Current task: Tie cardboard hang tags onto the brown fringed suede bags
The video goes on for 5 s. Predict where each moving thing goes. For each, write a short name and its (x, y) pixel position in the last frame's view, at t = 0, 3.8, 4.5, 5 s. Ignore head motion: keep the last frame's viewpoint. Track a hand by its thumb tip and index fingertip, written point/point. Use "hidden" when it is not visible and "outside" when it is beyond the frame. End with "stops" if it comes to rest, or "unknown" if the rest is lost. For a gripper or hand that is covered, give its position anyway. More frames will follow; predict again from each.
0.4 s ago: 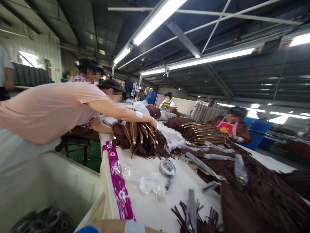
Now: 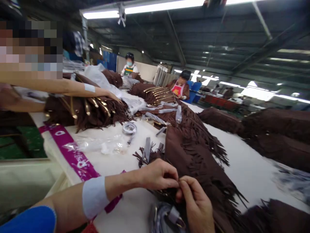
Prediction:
brown fringed suede bag: (177, 197) (202, 211) (182, 187) (182, 192)
left hand: (180, 190)/(179, 190) (174, 178)/(174, 182) (156, 171)/(154, 175) (140, 163)/(145, 166)
right hand: (181, 184)/(178, 186) (188, 212)/(186, 209) (178, 218)/(167, 204) unknown

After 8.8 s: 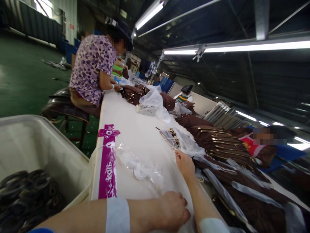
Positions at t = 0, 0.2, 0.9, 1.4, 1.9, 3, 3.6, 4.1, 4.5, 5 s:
left hand: (180, 224)/(179, 219) (181, 223)/(179, 219) (192, 204)/(200, 209) unknown

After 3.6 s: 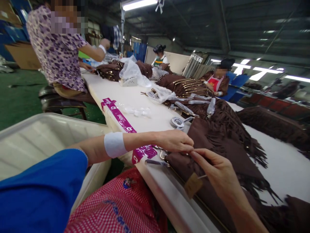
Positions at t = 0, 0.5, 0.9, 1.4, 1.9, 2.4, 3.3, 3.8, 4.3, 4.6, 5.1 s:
brown fringed suede bag: (203, 188) (201, 176) (196, 174) (194, 173) (191, 170) (189, 172) (190, 171) (189, 170) (189, 172) (187, 171) (188, 167)
cardboard hang tag: (193, 185) (189, 182) (204, 204) (178, 173) (180, 171) (180, 170) (181, 166) (178, 165) (177, 164) (177, 164) (175, 161)
left hand: (193, 150)/(185, 154) (161, 151)/(166, 155) (159, 141)/(163, 143) (161, 140)/(166, 141) (160, 137)/(164, 140) (158, 139)/(165, 140) (159, 138)/(164, 139) (164, 138)/(168, 138) (161, 146)/(162, 146) (159, 142)/(160, 145) (166, 133)/(166, 134)
right hand: (192, 154)/(190, 154) (195, 168)/(196, 176) (202, 178)/(202, 188) (172, 143)/(170, 148) (169, 140)/(168, 145) (171, 144)/(169, 148) (167, 142)/(168, 145) (164, 141)/(167, 144) (165, 141)/(169, 145) (165, 140)/(167, 143) (166, 138)/(164, 140)

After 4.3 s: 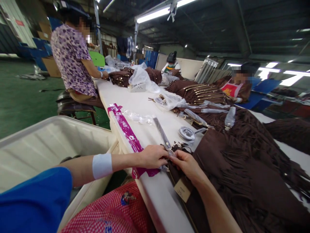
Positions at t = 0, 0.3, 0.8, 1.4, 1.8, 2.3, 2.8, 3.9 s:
brown fringed suede bag: (199, 201) (196, 200) (198, 198) (195, 194) (194, 198) (195, 193) (192, 192) (193, 188)
cardboard hang tag: (183, 189) (183, 189) (180, 185) (179, 182) (178, 181) (188, 160) (181, 163) (150, 127)
left hand: (165, 161)/(166, 162) (162, 157)/(163, 161) (170, 149)/(170, 148) (172, 157)/(171, 157) (171, 158)/(170, 157) (167, 146)/(169, 148) (166, 152)/(172, 145) (154, 128)/(152, 125)
right hand: (169, 156)/(173, 161) (169, 156)/(171, 159) (171, 154)/(168, 155) (174, 153)/(173, 160) (175, 153)/(174, 160) (191, 150)/(184, 148) (180, 153)/(182, 147) (179, 157)/(176, 158)

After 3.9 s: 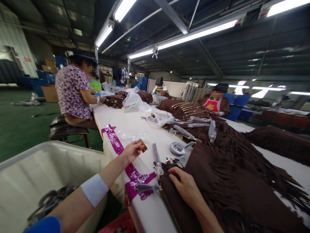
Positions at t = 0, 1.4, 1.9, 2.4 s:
brown fringed suede bag: (183, 206) hidden (125, 125) (128, 128)
brown fringed suede bag: hidden (169, 147) (173, 151) (225, 232)
right hand: (170, 175)/(168, 176) (182, 162)/(179, 160) (199, 164)/(196, 167) outside/(239, 232)

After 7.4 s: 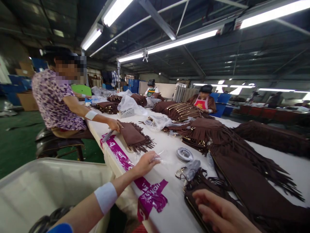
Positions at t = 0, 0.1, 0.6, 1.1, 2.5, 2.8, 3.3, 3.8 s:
clear plastic bag of packets: (153, 160) (156, 158) (159, 167) (164, 163) (166, 168) (169, 168) (140, 157) (140, 158)
small white packet: hidden hidden hidden hidden hidden (183, 174) (215, 159) hidden
left hand: (160, 161)/(159, 162) (161, 160)/(160, 161) (170, 174)/(168, 166) (164, 165)/(165, 166) (165, 166)/(163, 172) (165, 166)/(164, 170) (149, 162)/(150, 150) (189, 157)/(186, 163)
right hand: (198, 207)/(192, 199) (195, 187)/(191, 174) (173, 165)/(175, 154) (182, 163)/(179, 161) unknown

